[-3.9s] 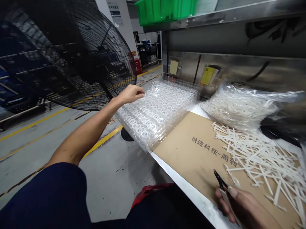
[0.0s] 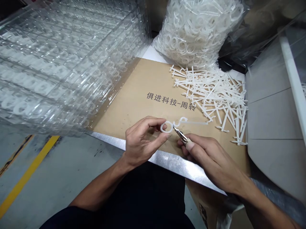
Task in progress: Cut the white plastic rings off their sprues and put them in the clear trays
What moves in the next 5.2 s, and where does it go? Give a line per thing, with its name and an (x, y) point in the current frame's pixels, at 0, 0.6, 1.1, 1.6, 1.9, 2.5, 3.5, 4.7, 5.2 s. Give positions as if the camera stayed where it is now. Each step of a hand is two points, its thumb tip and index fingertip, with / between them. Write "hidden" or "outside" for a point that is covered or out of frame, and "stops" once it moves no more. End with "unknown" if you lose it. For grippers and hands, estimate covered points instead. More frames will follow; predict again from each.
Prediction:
white plastic ring: (167, 127) (167, 128) (168, 128) (166, 128) (167, 128) (167, 128) (167, 129) hidden (5, 25)
white plastic sprue: (189, 122) (191, 124) (204, 124) stops
left hand: (168, 133)/(166, 123) (169, 134)/(167, 123) (168, 134)/(166, 124) (167, 135)/(164, 123) (169, 137)/(164, 124) (171, 137)/(165, 123) (171, 140)/(165, 124) unknown
right hand: (184, 139)/(185, 154) (185, 139)/(184, 155) (184, 139)/(189, 157) stops

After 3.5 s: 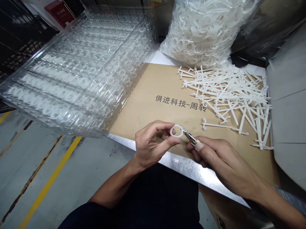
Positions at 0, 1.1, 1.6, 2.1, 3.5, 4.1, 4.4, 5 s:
small cutting pliers: (191, 139) hidden hidden hidden (187, 174) (187, 173) (188, 174) (190, 167)
white plastic ring: (176, 131) (17, 119) (47, 50) (36, 44) hidden hidden hidden hidden
left hand: (181, 142)/(174, 126) (45, 126)/(11, 97) (51, 56)/(54, 53) (42, 48)/(52, 47) unknown

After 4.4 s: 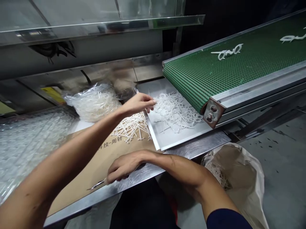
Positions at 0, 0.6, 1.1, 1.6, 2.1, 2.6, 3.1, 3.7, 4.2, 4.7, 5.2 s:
small cutting pliers: (99, 184) (105, 180) (98, 181) (102, 177) (106, 168) (107, 163) stops
white plastic ring: hidden hidden (148, 92) (83, 144) (85, 162) (96, 165) (89, 166) (91, 167) stops
white plastic sprue: hidden hidden (157, 90) (92, 142) (87, 153) (98, 154) (96, 153) (100, 154) (102, 155) (105, 155) (105, 155)
white plastic ring: hidden hidden hidden hidden (95, 154) (101, 151) (99, 147) (102, 148) (103, 149) stops
left hand: (158, 102)/(154, 107) (163, 105)/(161, 102) (152, 91)/(150, 91) (88, 138)/(90, 141) (85, 163)/(90, 163) (97, 166)/(95, 163) (92, 169)/(87, 163) (94, 169)/(89, 164) (96, 169)/(89, 163) stops
right hand: (105, 187)/(116, 182) (104, 184)/(113, 181) (106, 184)/(115, 181) (106, 182)/(111, 182) (104, 169)/(108, 176) (107, 162)/(108, 169) (105, 165)/(112, 174) stops

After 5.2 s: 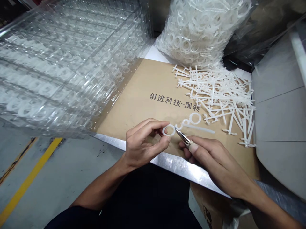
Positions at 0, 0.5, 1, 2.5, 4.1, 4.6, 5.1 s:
white plastic ring: (169, 130) (169, 130) (169, 129) (167, 128) (161, 128) outside (13, 18)
white plastic sprue: (192, 127) (193, 127) (216, 140) stops
white plastic ring: (195, 118) (196, 119) (215, 136) stops
left hand: (169, 135)/(170, 124) (169, 136)/(172, 124) (170, 135)/(171, 124) (170, 134)/(168, 122) (161, 133)/(161, 121) outside (19, 29)/(30, 24)

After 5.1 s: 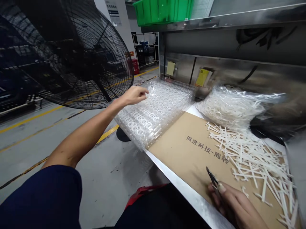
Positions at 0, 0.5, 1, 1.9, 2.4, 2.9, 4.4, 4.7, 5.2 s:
small cutting pliers: (214, 181) (193, 206) (186, 210) (186, 211) (193, 206) (223, 181) (220, 183) stops
white plastic sprue: (238, 188) (238, 188) (247, 190) (220, 154) (211, 157) (217, 160) (229, 173) (230, 175) (231, 176)
white plastic ring: (245, 191) (245, 191) (235, 171) (209, 149) (199, 153) (200, 160) (205, 169) stops
left hand: (147, 97)/(150, 95) (225, 182)/(236, 182) (242, 179)/(235, 177) (212, 152)/(211, 152) (202, 158)/(203, 153) (203, 165)/(203, 157) (206, 171)/(210, 164) stops
right hand: (217, 182)/(212, 199) (198, 218)/(196, 208) (191, 223)/(193, 208) (193, 224)/(193, 208) (202, 220)/(198, 208) (228, 188)/(227, 204) (223, 187)/(216, 199) stops

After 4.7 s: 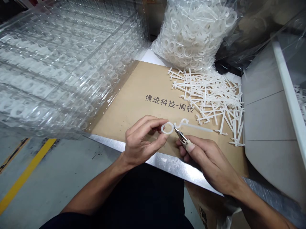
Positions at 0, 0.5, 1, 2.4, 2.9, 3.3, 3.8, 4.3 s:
white plastic sprue: (191, 125) (192, 126) (192, 125) (193, 133) stops
right hand: (184, 141)/(179, 152) (185, 141)/(180, 153) (185, 140)/(179, 153) (185, 136)/(178, 151) (185, 137)/(178, 150) (186, 138)/(179, 152) (185, 137)/(177, 150) (189, 135)/(177, 144)

